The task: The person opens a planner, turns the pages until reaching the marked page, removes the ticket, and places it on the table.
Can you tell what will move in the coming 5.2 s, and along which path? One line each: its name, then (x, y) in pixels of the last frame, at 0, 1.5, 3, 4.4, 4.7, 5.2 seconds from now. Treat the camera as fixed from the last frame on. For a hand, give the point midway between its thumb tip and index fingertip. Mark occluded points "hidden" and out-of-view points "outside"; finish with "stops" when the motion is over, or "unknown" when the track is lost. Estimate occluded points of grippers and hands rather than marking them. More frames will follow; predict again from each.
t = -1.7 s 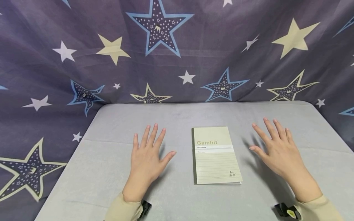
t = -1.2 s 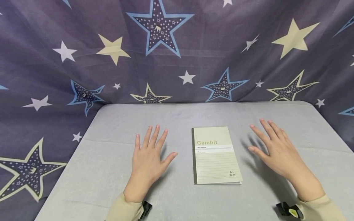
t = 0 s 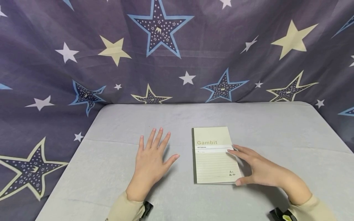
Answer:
pale green lined notebook: (216, 155) (206, 154) (194, 155) stops
right hand: (227, 166) (187, 173) (226, 167) (207, 158) (194, 174) (189, 190)

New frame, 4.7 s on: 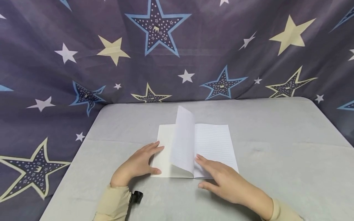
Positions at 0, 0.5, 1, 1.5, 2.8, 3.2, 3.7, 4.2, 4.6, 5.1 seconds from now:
left hand: (159, 158) (152, 149) (159, 156) (158, 158) (158, 158) (156, 159) (154, 159) (149, 153) (159, 160) (157, 162)
right hand: (194, 171) (189, 186) (195, 182) (222, 163) (222, 148) (204, 156) (182, 166) (184, 171) (190, 171) (219, 163)

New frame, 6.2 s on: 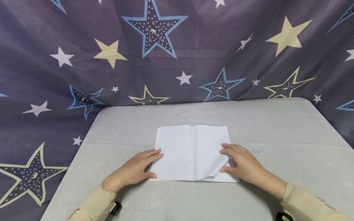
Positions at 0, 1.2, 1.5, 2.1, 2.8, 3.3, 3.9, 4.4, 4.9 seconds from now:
right hand: (216, 160) (182, 184) (185, 187) (221, 164) (219, 161) (213, 141) (184, 175) (184, 184) (208, 167)

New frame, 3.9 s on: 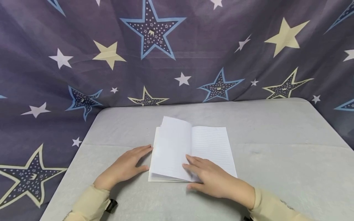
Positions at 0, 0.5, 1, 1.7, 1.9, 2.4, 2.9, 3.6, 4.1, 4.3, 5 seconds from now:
left hand: (148, 156) (155, 161) (158, 164) unknown
right hand: (182, 175) (183, 184) (207, 168) (220, 167) (218, 164) (206, 154) (183, 184) (188, 188) (215, 167) (220, 166) (216, 159)

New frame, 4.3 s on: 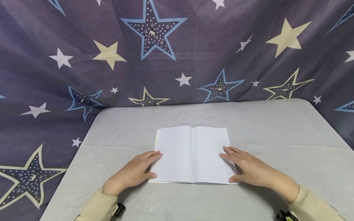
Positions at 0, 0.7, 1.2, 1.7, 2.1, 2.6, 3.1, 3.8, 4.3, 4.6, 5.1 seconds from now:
left hand: (156, 164) (156, 164) (156, 164) (148, 160) (154, 160) (157, 166) stops
right hand: (221, 167) (217, 160) (199, 161) (184, 188) (184, 194) (202, 176) (219, 165) (216, 161) (207, 154) (189, 165) (183, 186)

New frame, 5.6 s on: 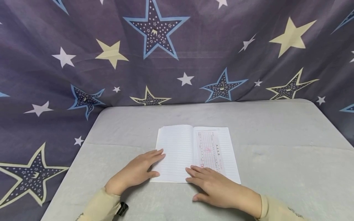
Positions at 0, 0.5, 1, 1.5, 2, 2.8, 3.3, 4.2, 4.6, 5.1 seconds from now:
white paper ticket with red print: (209, 152) (209, 152) (209, 152) (210, 154) (214, 147) (255, 133) stops
left hand: (158, 163) (158, 164) (158, 164) (158, 164) (158, 164) (158, 164) (158, 164) (158, 158) (159, 151) (155, 147)

